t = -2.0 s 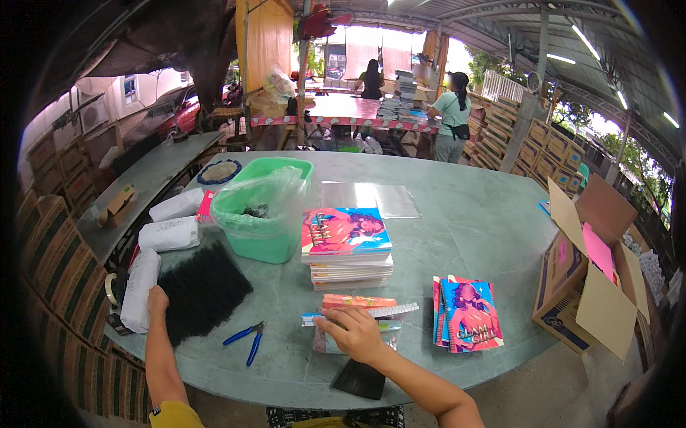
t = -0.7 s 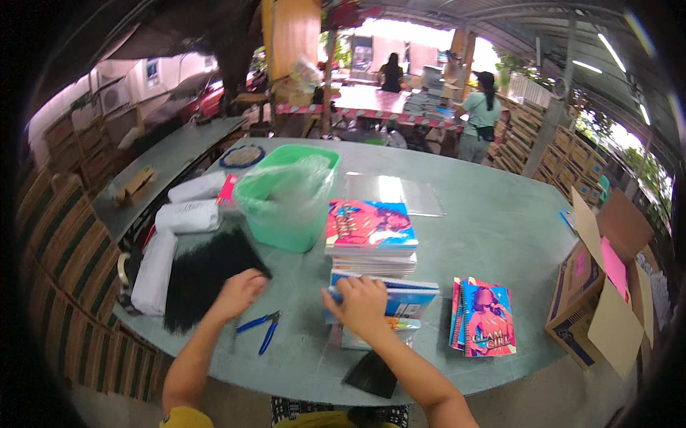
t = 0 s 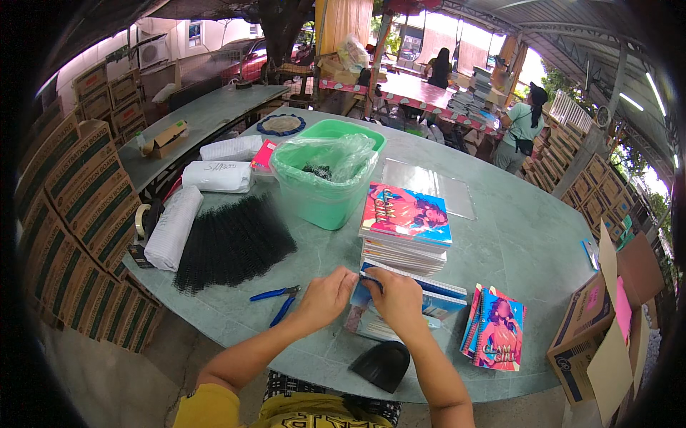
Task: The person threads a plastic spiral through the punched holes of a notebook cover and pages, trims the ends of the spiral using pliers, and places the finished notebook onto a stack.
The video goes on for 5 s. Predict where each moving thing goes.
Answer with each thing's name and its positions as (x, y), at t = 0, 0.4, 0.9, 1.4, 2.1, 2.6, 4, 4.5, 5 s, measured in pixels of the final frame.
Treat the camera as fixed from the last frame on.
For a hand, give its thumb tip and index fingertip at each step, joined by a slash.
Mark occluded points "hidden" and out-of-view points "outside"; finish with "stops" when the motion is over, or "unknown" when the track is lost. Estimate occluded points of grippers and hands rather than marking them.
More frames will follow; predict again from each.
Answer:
black plastic spiral coil: (322, 302) (314, 322) (325, 267) (326, 268) (334, 267) (352, 270) (330, 279) (329, 272) (336, 273)
black rubber pad: (383, 365) (383, 365) (383, 365) (383, 365) (354, 293) (358, 271) (326, 350) (326, 350) (339, 353)
left hand: (356, 280)/(351, 280) (354, 281)/(349, 280) (344, 277)/(341, 264) (367, 329)/(365, 312) (346, 288)/(352, 275) (343, 275)/(345, 264) (336, 284)/(332, 269) (335, 278)/(326, 265) (348, 340)/(352, 327)
right hand: (367, 283)/(370, 274) (365, 284)/(368, 275) (361, 279)/(369, 272) (359, 280)/(366, 271) (405, 295)/(410, 293) (403, 299)/(405, 294) (362, 290)/(369, 278) (367, 285)/(371, 277) (368, 284)/(376, 276)

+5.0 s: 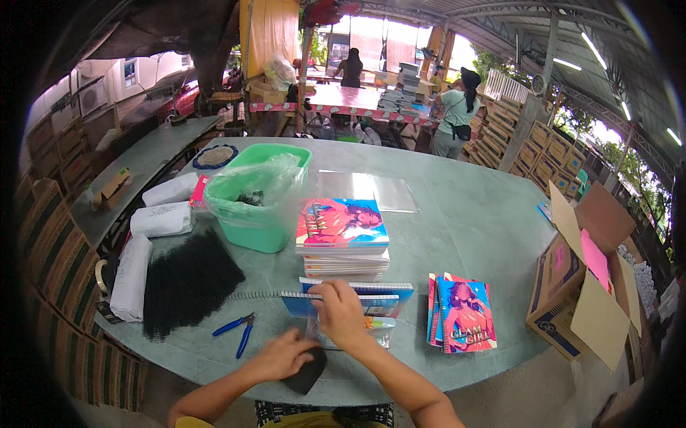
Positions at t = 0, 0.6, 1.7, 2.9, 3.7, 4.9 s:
blue and pink Glam Girl notebook: (341, 306) (354, 307) (343, 300) (358, 313) (376, 303) (325, 307)
black plastic spiral coil: (281, 294) (296, 290) (337, 292) (353, 315) hidden (326, 299)
black rubber pad: (304, 369) (307, 316) (351, 325) hidden (349, 375) (349, 375)
left hand: (312, 356)/(313, 342) (299, 298)/(295, 286) (345, 310)/(349, 295) (404, 369)/(411, 363) (371, 303)/(368, 293) (382, 315)/(385, 310)
right hand: (314, 298)/(319, 290) (368, 303)/(368, 299) (380, 306)/(379, 302) (361, 309)/(358, 301) (359, 309)/(356, 304) (370, 315)/(368, 305)

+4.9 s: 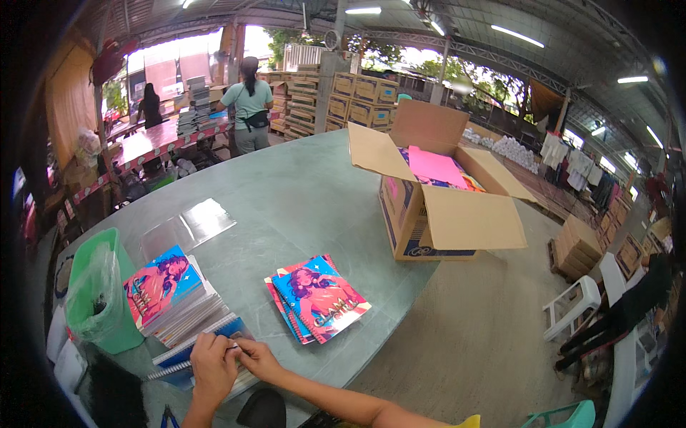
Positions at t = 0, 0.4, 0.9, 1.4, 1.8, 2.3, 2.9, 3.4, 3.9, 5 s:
blue and pink Glam Girl notebook: (191, 371) (191, 367) (192, 368) (195, 371) (197, 367) (203, 362) (212, 368) (193, 345) (324, 297) (319, 294)
blue and pink Glam Girl notebook: (193, 342) (193, 342) (193, 342) (193, 342) (193, 342) (193, 342) (193, 342) (193, 342) (193, 342) (214, 368)
black plastic spiral coil: (187, 365) (188, 363) (188, 363) (186, 368) (182, 364) (193, 358) (208, 369) (195, 326) (303, 313) (295, 309)
blue-handled pliers: (169, 417) (168, 420) (166, 422) outside (167, 394) (173, 406) (140, 378) (113, 353) (167, 412) (165, 415)
left hand: (232, 351)/(230, 346) (192, 397)/(178, 388) (191, 425)/(165, 415) outside (175, 405)/(176, 396) (173, 398)/(183, 394) (156, 379)/(154, 377) (126, 353)/(113, 344) (176, 413)/(157, 405) unknown
right hand: (233, 352)/(227, 345) (222, 347)/(215, 341) (223, 344)/(216, 341) (208, 369)/(201, 352) (165, 377)/(150, 370) (166, 373)/(158, 362) (177, 392)/(167, 384) (230, 329)/(226, 319) (353, 286)/(344, 279) (246, 328)/(236, 327)

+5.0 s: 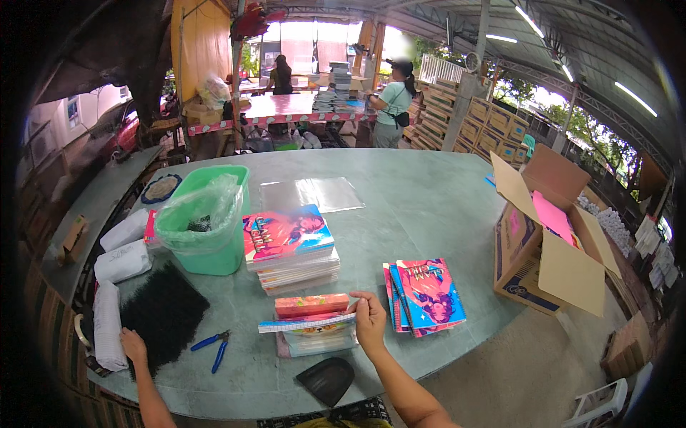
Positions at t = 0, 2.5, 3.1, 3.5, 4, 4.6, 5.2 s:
blue and pink Glam Girl notebook: (308, 323) (310, 317) (310, 317) (318, 313) (310, 308) stops
black plastic spiral coil: hidden hidden hidden (201, 371) (218, 351) (230, 347) (224, 323)
left hand: (129, 335)/(122, 334) outside (294, 366)/(285, 359) (251, 340)/(241, 322) (245, 319)/(241, 313) (248, 314)/(250, 318) (244, 318)/(239, 310)
right hand: (357, 298)/(347, 294) (220, 424)/(214, 410) (277, 421)/(273, 410) (281, 316)/(276, 301) (258, 316)/(271, 304) (266, 312)/(259, 305) (255, 313)/(258, 300)

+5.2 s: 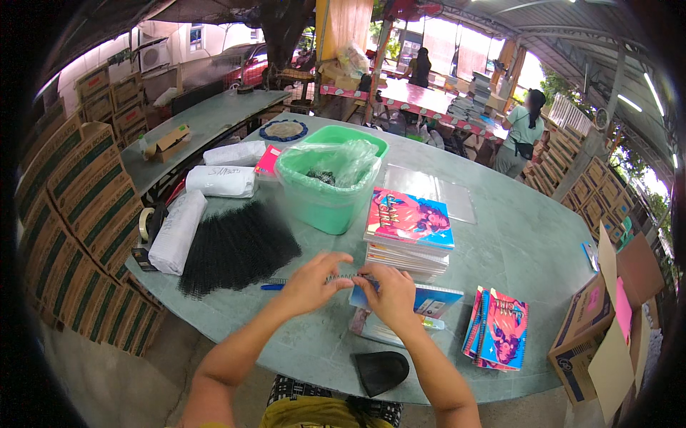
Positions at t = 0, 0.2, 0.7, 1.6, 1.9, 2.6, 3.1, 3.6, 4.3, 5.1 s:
black plastic spiral coil: (322, 278) (330, 272) (328, 272) (348, 274) (342, 279) (381, 288) (397, 283) (400, 284) (396, 281) (394, 287)
black rubber pad: (381, 371) (381, 371) (381, 371) (347, 276) (364, 291) (387, 291) (398, 313) (398, 326) (425, 327) (389, 377)
left hand: (347, 281)/(343, 272) (345, 280)/(341, 270) (353, 283)/(346, 272) (342, 286)/(357, 266) (348, 284)/(361, 266) (381, 294)/(394, 277) (390, 302)/(401, 286) (399, 306)/(410, 294) (420, 318)/(430, 306) (415, 306)/(418, 291)
right hand: (358, 282)/(366, 271) (361, 285)/(369, 277) (366, 278)/(370, 269) (404, 292)/(406, 288) (404, 297)/(406, 292) (412, 304)/(409, 288) (432, 303)/(430, 300) (433, 304)/(431, 299) (450, 305)/(433, 295) (434, 308)/(431, 298)

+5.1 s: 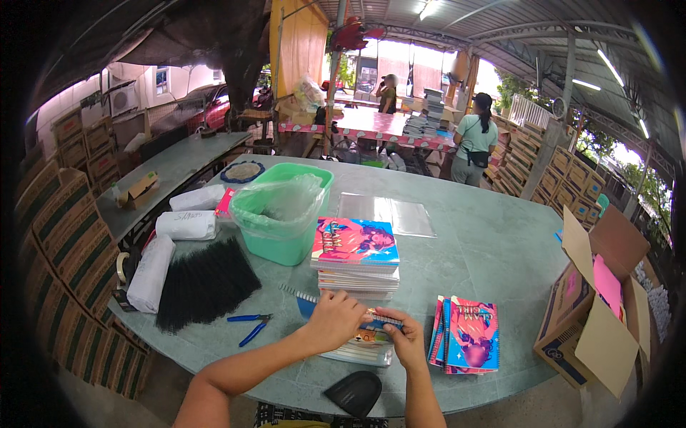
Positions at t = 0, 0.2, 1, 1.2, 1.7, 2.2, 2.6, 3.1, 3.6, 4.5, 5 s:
blue and pink Glam Girl notebook: (349, 315) (350, 319) (344, 318) (346, 317) (335, 309) (333, 314) (331, 316) (337, 317) (336, 318) (470, 326) (469, 332)
black plastic spiral coil: (343, 307) (341, 312) (337, 308) (342, 307) (338, 294) (336, 299) (336, 302) (349, 308) (344, 313) (447, 330) (448, 335)
blue-handled pliers: (255, 324) (255, 324) (255, 324) (255, 324) (275, 318) (287, 307) (287, 306) (281, 320) (279, 284) (259, 314) (273, 327)
left hand: (368, 323)/(367, 308) (373, 323)/(372, 311) (395, 334)/(393, 324) (308, 356)/(311, 337) (282, 334)/(281, 326) (298, 321)/(303, 313) (298, 320)/(299, 312) (292, 315)/(312, 321) (299, 293)/(299, 291) (266, 324)/(260, 307) (280, 338)/(271, 322)
right hand: (385, 322)/(382, 313) (394, 324)/(391, 317) (393, 326)/(396, 320) (399, 318)/(401, 311) (342, 304)/(345, 289) (313, 296)/(295, 287) (311, 299)/(291, 290) (309, 297)/(317, 291) (305, 311)/(306, 301) (452, 328)/(458, 325) (324, 268)/(315, 248)

